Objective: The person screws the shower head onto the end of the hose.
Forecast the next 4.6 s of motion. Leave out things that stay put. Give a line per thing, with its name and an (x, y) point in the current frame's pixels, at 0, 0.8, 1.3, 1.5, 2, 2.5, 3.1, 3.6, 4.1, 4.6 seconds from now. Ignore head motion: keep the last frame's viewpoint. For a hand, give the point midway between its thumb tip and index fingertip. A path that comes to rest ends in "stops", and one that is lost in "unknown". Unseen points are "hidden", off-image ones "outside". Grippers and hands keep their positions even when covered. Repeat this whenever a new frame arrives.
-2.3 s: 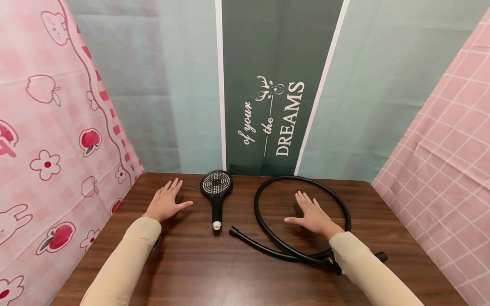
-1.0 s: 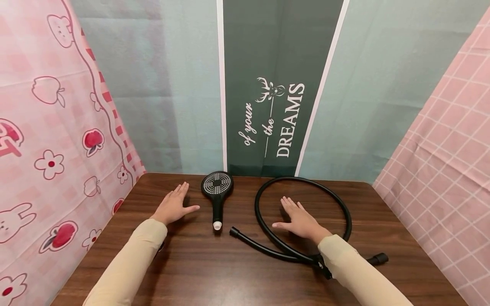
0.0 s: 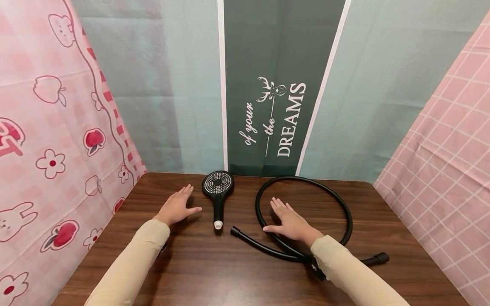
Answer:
left hand: (199, 199) (203, 200) (206, 200) (207, 199) (210, 201) (213, 202) (219, 205) (222, 206) (223, 208) (222, 210)
right hand: (272, 217) (262, 222) (259, 226) unknown

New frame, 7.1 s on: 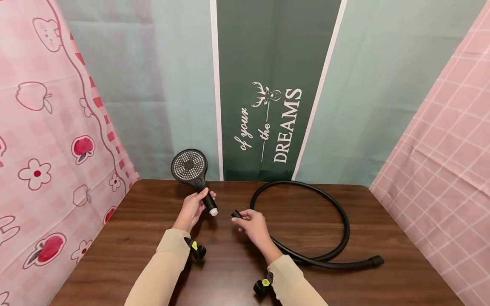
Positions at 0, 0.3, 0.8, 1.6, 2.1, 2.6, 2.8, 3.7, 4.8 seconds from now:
black handheld shower head: (194, 177) (188, 171) (184, 166) (180, 162) (177, 161) (179, 163) stops
left hand: (211, 191) (209, 185) (209, 183) (212, 178) (212, 178) (213, 179) stops
right hand: (238, 220) (238, 220) (238, 219) (243, 210) (241, 209) (236, 212) stops

